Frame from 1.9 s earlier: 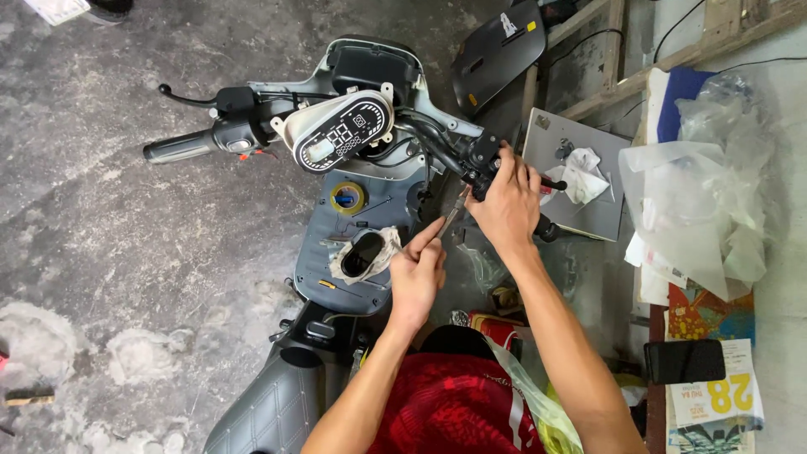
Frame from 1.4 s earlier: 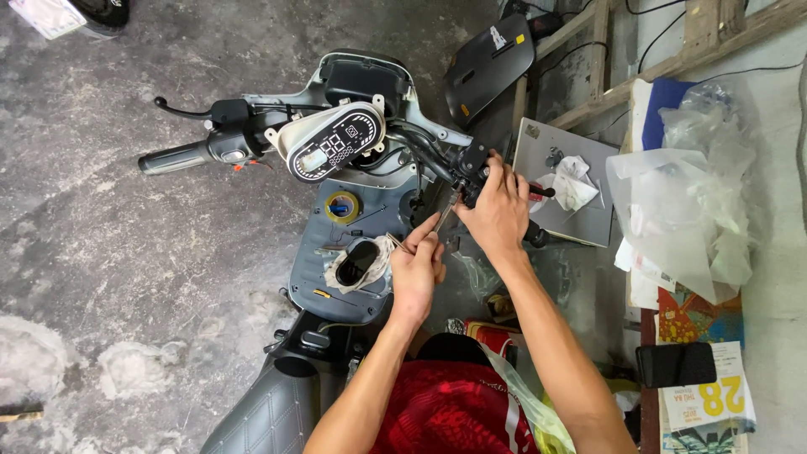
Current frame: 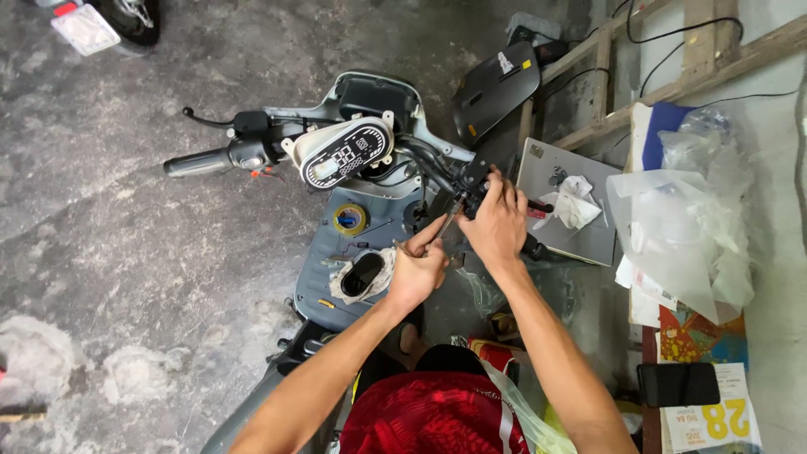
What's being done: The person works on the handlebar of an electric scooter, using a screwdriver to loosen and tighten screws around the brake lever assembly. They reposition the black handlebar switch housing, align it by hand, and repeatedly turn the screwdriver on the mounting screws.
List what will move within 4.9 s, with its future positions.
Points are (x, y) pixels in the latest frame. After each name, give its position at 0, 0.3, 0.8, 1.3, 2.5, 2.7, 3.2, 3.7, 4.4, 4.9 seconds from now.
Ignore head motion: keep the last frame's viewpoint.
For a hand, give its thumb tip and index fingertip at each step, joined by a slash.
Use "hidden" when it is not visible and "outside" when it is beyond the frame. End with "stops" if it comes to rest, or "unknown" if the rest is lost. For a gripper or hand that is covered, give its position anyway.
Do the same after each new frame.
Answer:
metal T-handle socket wrench: (443, 228) (443, 224) (442, 226) (430, 235) (342, 432) outside outside outside outside hidden
left hand: (441, 242)/(448, 218) (439, 242)/(447, 219) (436, 240)/(443, 219) (431, 244)/(441, 220) (366, 450)/(343, 401) outside/(310, 442) outside (314, 443)/(310, 432) (390, 360)/(381, 349) (385, 234)/(387, 228)
right hand: (456, 204)/(492, 172) (455, 208)/(491, 173) (453, 207)/(489, 174) (452, 209)/(486, 173) (353, 358)/(339, 365) (324, 395)/(320, 390) (316, 431)/(313, 418) (332, 442)/(322, 413) (369, 380)/(360, 347) (430, 340)/(429, 307)

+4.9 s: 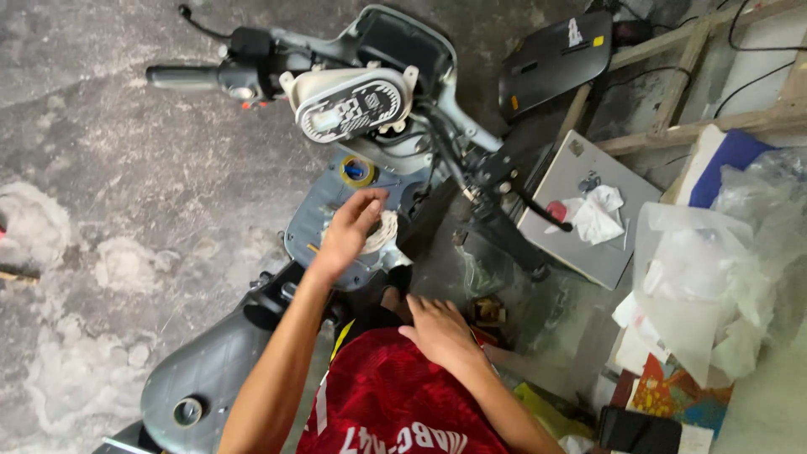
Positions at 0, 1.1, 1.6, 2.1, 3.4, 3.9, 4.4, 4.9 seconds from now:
black handlebar switch housing: hidden (452, 192) (464, 189) (471, 189) (475, 177) (473, 173) (459, 193) (458, 192)
left hand: (379, 213)/(385, 205) (452, 200)/(451, 193) (466, 200)/(458, 195) (470, 204)/(447, 188) (478, 193)/(459, 188) (475, 195)/(458, 193) (462, 213)/(435, 193) (454, 224)/(439, 185)
right hand: (403, 331)/(412, 295) (495, 228)/(516, 200) (477, 226)/(505, 200) (479, 221)/(506, 199) (482, 210)/(519, 151) stops

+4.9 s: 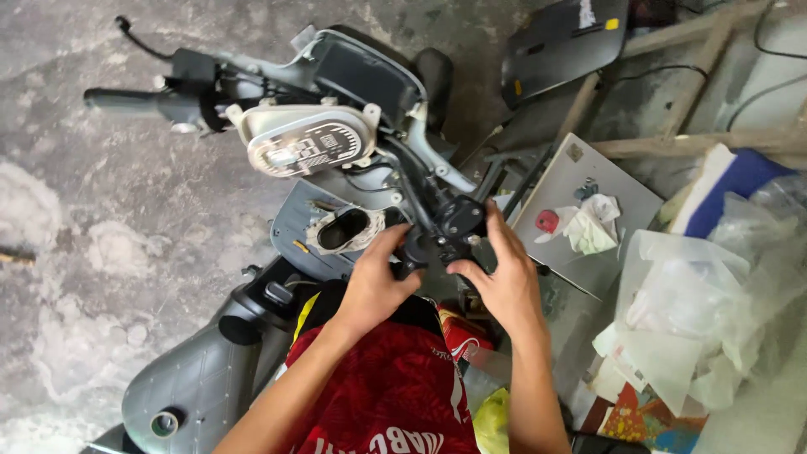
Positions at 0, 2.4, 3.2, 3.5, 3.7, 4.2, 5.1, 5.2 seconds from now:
yellow and black screwdriver: hidden (154, 451) outside (221, 451) (279, 444) (273, 445) (286, 435) (303, 421)
black handlebar switch housing: (417, 250) (400, 289) stops
left hand: (418, 273)/(405, 226) outside/(228, 453) outside unknown
right hand: (446, 265)/(491, 201) (354, 255)/(356, 249) (306, 324)/(304, 319) (313, 345)/(301, 347) (311, 367)/(295, 363) (327, 397)/(309, 398) (371, 377)/(360, 366) (391, 368)/(383, 356)

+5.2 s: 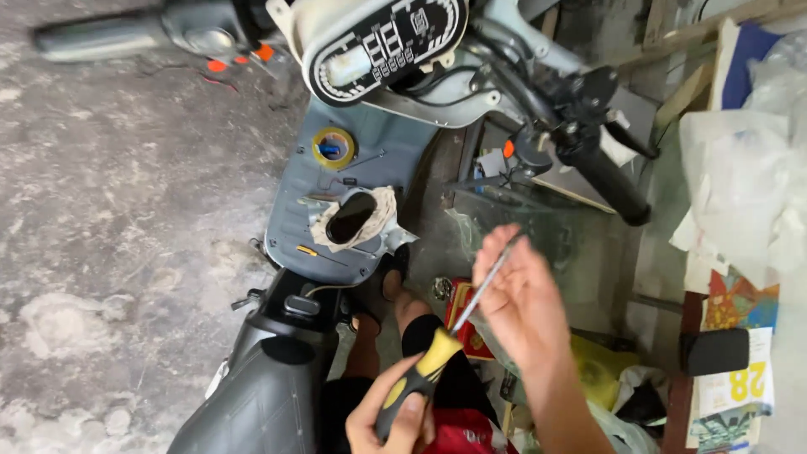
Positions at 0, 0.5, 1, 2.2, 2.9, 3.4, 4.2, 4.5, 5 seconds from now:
yellow and black screwdriver: (444, 346) (474, 281) (474, 251) (477, 244) (483, 253) (492, 258) (493, 253) (498, 243) (490, 246)
left hand: (414, 400)/(419, 367) (446, 332)/(446, 303) (456, 297)/(451, 270) (463, 286)/(457, 265) (467, 296)/(462, 273) (473, 302)/(471, 274) (471, 296)/(473, 272) (470, 295)/(469, 262) (470, 308)/(453, 259)
right hand: (526, 243)/(514, 234) (544, 214)/(549, 185) (542, 219)/(547, 176) (539, 219)/(542, 177) (549, 214)/(543, 180) (539, 207)/(548, 169) (531, 214)/(560, 166) (561, 214)/(546, 210) (531, 203)/(520, 196)

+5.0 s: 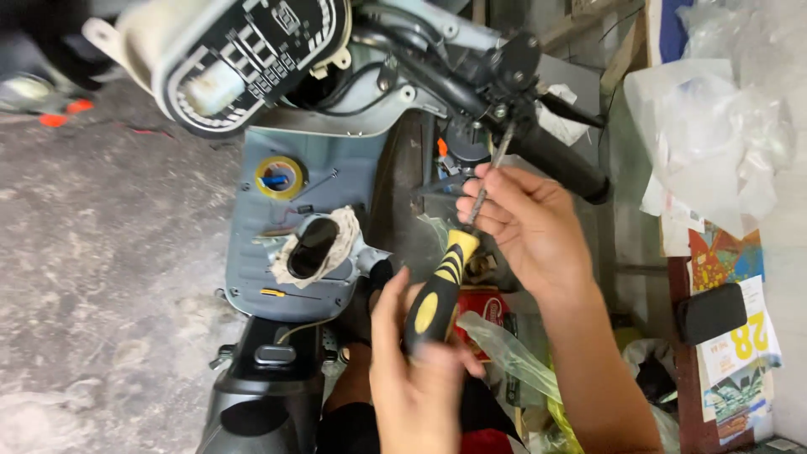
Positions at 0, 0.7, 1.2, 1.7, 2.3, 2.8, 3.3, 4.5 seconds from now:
yellow and black screwdriver: (462, 245) (462, 252) (465, 253) (462, 248) (475, 255) (458, 254) stops
left hand: (450, 335)/(416, 275) (433, 322)/(443, 304) (444, 332)/(442, 303) (457, 333)/(427, 289) (488, 361)/(446, 318) (425, 329)/(426, 300) (426, 318)/(433, 300) (469, 339)/(440, 294)
right hand: (501, 179)/(486, 173) (495, 177)/(469, 169) (486, 178)/(462, 173) (477, 177)/(456, 178) (475, 171)/(450, 175) (478, 173)/(447, 178) (478, 172)/(446, 173) (470, 166)/(438, 164)

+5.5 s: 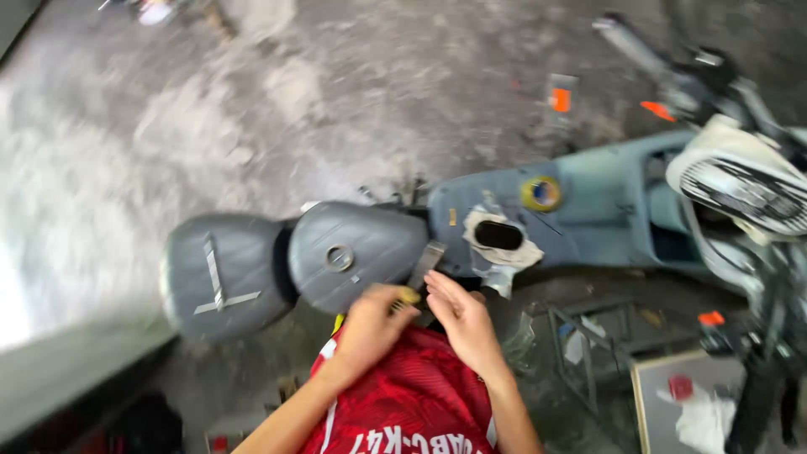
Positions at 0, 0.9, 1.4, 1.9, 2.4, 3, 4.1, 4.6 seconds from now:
yellow and black screwdriver: (411, 293) (267, 283) (295, 296) stops
black handlebar switch housing: (715, 337) (715, 337) (715, 337) (698, 311) (745, 313) (750, 320) (768, 320) (756, 318)
left hand: (413, 310)/(410, 297) (266, 292)/(254, 284) (591, 294)/(593, 269) (680, 327)/(675, 298) (736, 327)/(705, 302) (750, 334)/(689, 305) (753, 335)/(723, 321) (742, 333)/(722, 322)
right hand: (437, 297)/(433, 275) (495, 307)/(496, 298) (609, 343)/(603, 328) outside (763, 352)/outside (753, 351)/outside (758, 349)/outside (752, 346)/outside

